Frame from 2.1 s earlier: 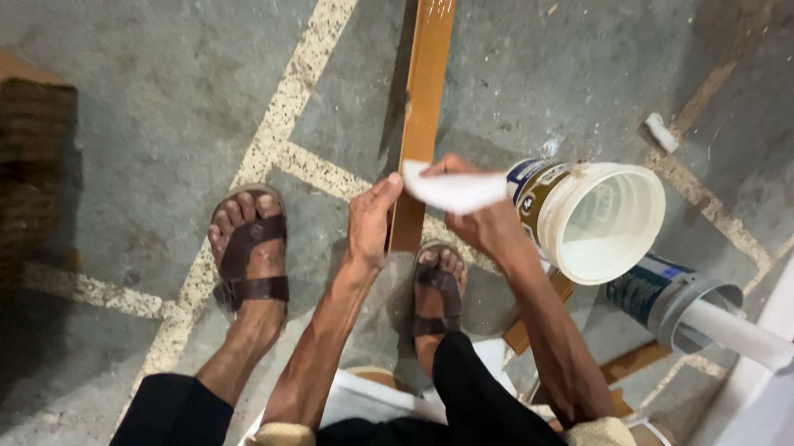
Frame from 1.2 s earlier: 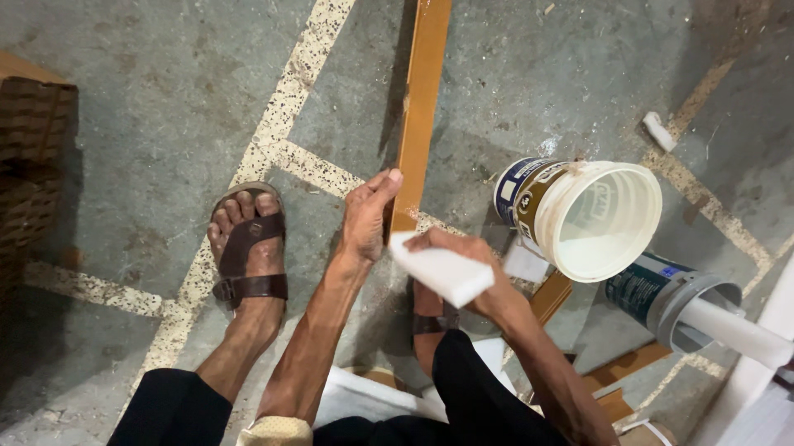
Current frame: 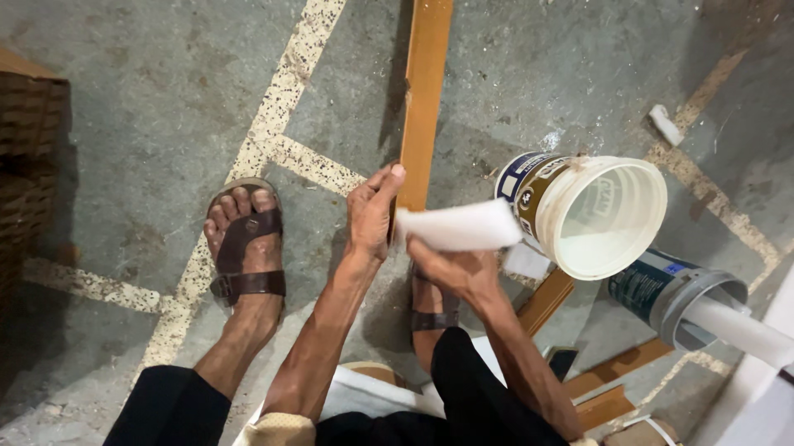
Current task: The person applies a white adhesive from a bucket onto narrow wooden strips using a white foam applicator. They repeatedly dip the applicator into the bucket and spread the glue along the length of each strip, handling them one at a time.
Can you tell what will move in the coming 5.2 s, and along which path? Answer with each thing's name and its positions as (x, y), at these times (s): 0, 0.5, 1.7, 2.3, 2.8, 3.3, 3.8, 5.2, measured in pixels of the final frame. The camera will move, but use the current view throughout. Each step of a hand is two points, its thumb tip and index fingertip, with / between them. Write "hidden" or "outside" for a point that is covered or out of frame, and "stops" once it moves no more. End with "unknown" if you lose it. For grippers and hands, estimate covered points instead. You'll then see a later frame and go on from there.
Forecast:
white foam applicator strip: (462, 227) (510, 144) (448, 277) (726, 232) (622, 200) (662, 244) outside outside
notched brown angled strip: (423, 93) (425, 97) (441, 94) (342, 220) (358, 151) (432, 135) (568, 153) (423, 130)
left hand: (396, 170)/(408, 161) (392, 174)/(411, 173) (399, 169)/(402, 149) (269, 199)/(292, 178) (279, 150)/(284, 147) (390, 151)/(382, 125) (531, 174)/(541, 125) (403, 186)/(433, 197)
right hand: (412, 246)/(418, 224) (468, 147)/(467, 135) (428, 280)/(419, 263) (655, 228)/(672, 217) (584, 210)/(592, 201) (651, 259)/(641, 258) (702, 273)/(749, 254) (495, 15)/(486, 10)

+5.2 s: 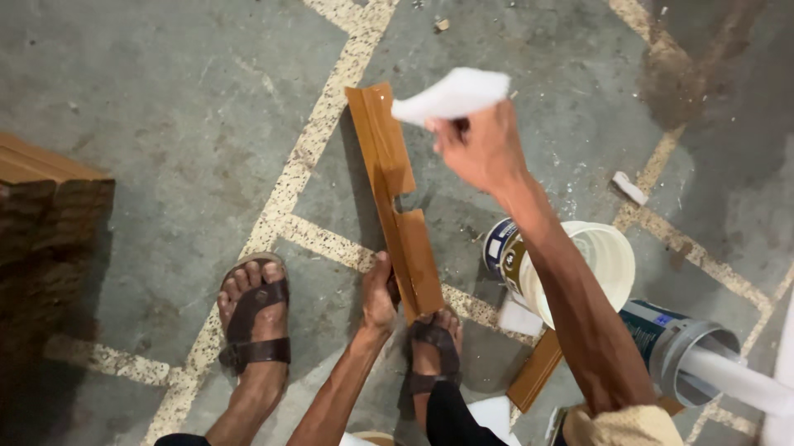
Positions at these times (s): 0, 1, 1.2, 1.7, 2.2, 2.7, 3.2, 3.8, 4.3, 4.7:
white foam applicator strip: (453, 95) (388, 57) (396, 89) (444, 38) (412, 46) (430, 38) (418, 49) (428, 103) (445, 157) (479, 47)
notched brown angled strip: (395, 202) (402, 198) (402, 196) (405, 201) (406, 199) (410, 197) (411, 197) (403, 195) stops
left hand: (381, 252)/(409, 260) (397, 264)/(409, 251) (395, 263)/(405, 250) (387, 262)/(401, 258) (385, 255)/(393, 246) (391, 257)/(402, 261) (392, 257)/(402, 268) (390, 254)/(400, 261) (390, 254)/(399, 259) (391, 254)/(401, 246)
right hand: (436, 117)/(429, 113) (411, 89)/(393, 74) (416, 126)/(392, 112) (430, 77)/(428, 71) (433, 78)/(427, 56) (447, 67)/(442, 49) (436, 79)/(427, 59) (439, 136)/(426, 125) (444, 183)/(435, 177) (451, 92)/(449, 89)

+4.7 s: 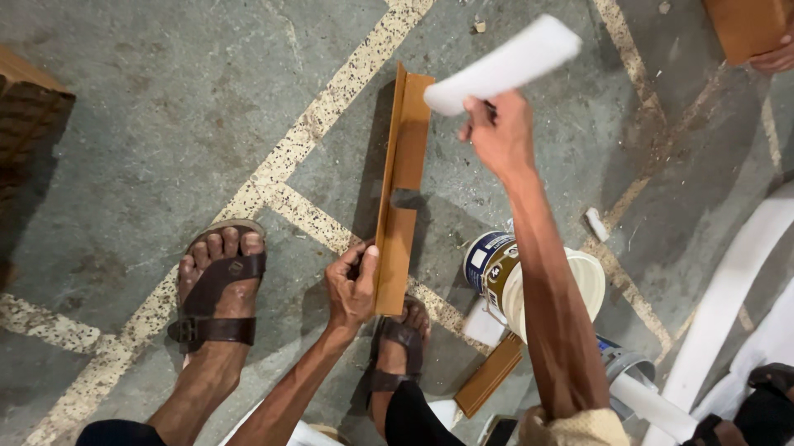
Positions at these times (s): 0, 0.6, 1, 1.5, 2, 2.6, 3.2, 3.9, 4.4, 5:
white foam applicator strip: (506, 67) (448, 152) (452, 216) (448, 293) (415, 226) (483, 192) (443, 207) (427, 232) (497, 211) (440, 268)
notched brown angled strip: (399, 188) (398, 192) (404, 183) (404, 181) (405, 176) (400, 175) (396, 175) (384, 152) (378, 154) (381, 160)
left hand: (373, 252)/(381, 245) (379, 250)/(382, 240) (381, 244)/(384, 236) (379, 241)/(379, 233) (378, 241)/(380, 232) (378, 238)/(379, 234) (377, 234)/(378, 224) (368, 199)/(368, 189) (357, 203)/(365, 193) (359, 206)/(365, 204)
right hand: (468, 103)/(467, 100) (442, 186)/(430, 180) (439, 226)/(430, 211) (436, 300)/(424, 287) (419, 212)/(424, 203) (458, 201)/(455, 196) (434, 231)/(420, 222) (419, 235)/(411, 217) (458, 213)/(451, 209) (425, 275)/(411, 262)

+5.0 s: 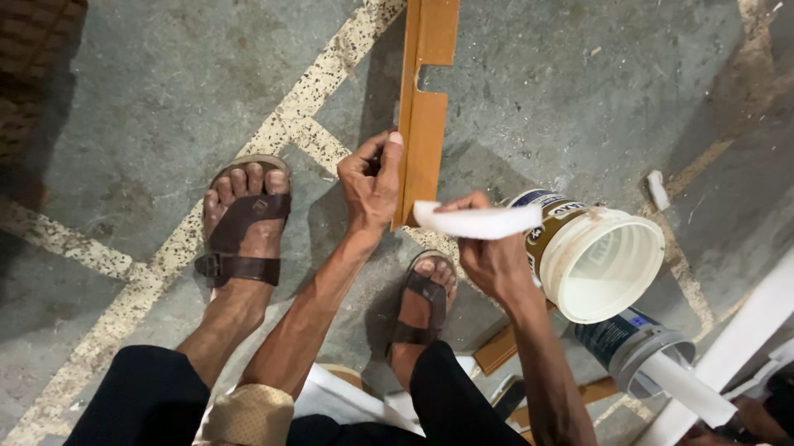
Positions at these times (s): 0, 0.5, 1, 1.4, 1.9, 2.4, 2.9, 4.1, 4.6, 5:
white foam applicator strip: (479, 221) (481, 154) (563, 205) (497, 228) (504, 187) (585, 342) (713, 407) outside (655, 310) (623, 244)
notched brown angled strip: (424, 89) (426, 86) (424, 86) (427, 86) (425, 83) (460, 103) hidden hidden hidden hidden
notched brown angled strip: hidden hidden hidden hidden hidden hidden hidden (692, 393) (627, 287) (541, 219)
left hand: (394, 142)/(401, 141) (397, 138)/(401, 129) (392, 139)/(399, 125) (397, 137)/(400, 126) (393, 138)/(396, 122) (416, 138)/(428, 93) (659, 59)/(637, 19) (669, 323)/(670, 207) (668, 373)/(689, 293) (555, 244)/(541, 224)
right hand: (461, 226)/(446, 210) (478, 165)/(461, 145) (497, 207)/(490, 210) (452, 225)/(462, 222) (459, 201)/(467, 197) (526, 311)/(539, 308) (693, 366)/(688, 365) (568, 317)/(618, 313) (547, 278)/(616, 238) (526, 240)/(669, 230)

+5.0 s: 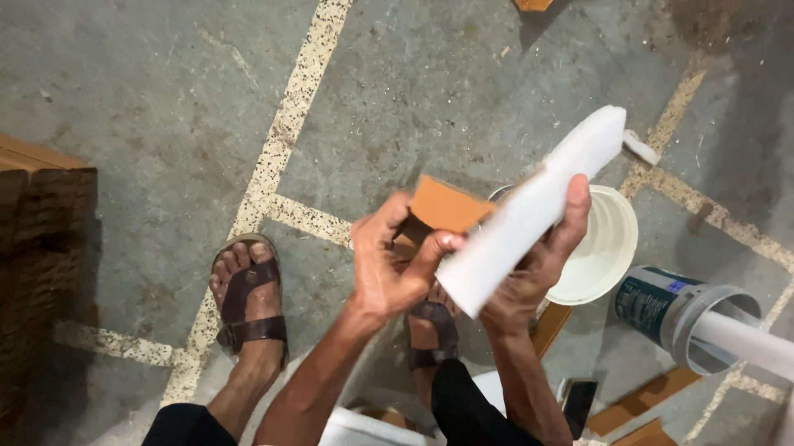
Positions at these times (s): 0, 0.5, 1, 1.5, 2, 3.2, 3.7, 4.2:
white foam applicator strip: (531, 211) (498, 207) (486, 191) (510, 219) (444, 125) (583, 210) (668, 238) (689, 235)
notched brown angled strip: (444, 213) (359, 171) (392, 140) (293, 161) (291, 163) (460, 166) (507, 187) (512, 200)
left hand: (458, 232)/(444, 217) (338, 161)/(331, 147) (420, 216)/(404, 193) (283, 186)/(314, 161) (315, 235)/(344, 204) (418, 269)/(441, 251) (427, 276)/(457, 259) (439, 293)/(463, 248)
right hand: (452, 233)/(559, 186) (434, 273)/(532, 178) (428, 252)/(528, 172) (485, 226)/(536, 182) (419, 149)/(427, 147) (554, 219)/(565, 204) (668, 246)/(662, 266) (689, 254)/(664, 250)

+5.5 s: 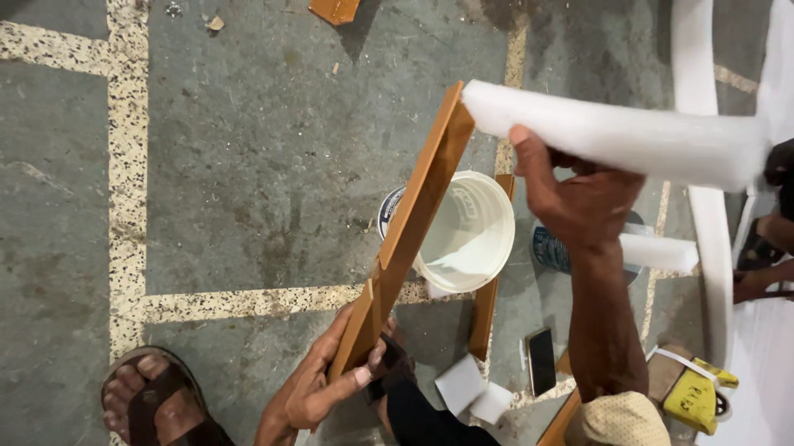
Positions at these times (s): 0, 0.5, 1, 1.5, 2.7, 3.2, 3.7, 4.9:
white foam applicator strip: (614, 136) (513, 125) (450, 123) (397, 141) (361, 211) (363, 287) (343, 177) (327, 178)
notched brown angled strip: (403, 235) (378, 237) (353, 233) (324, 240) (298, 250) (288, 247) (289, 243) (293, 234)
left hand: (365, 375)/(376, 300) (353, 368)/(355, 293) (336, 360)/(342, 288) (317, 352)/(325, 285) (293, 331)/(303, 277) (289, 326)/(301, 279) (280, 311)/(310, 294) (286, 298)/(300, 277)
right hand: (521, 129)/(536, 121) (442, 148)/(442, 134) (395, 173)/(389, 165) (356, 196)/(356, 190) (323, 258)/(325, 249) (332, 333)/(331, 306) (320, 211)/(317, 200) (332, 229)/(313, 221)

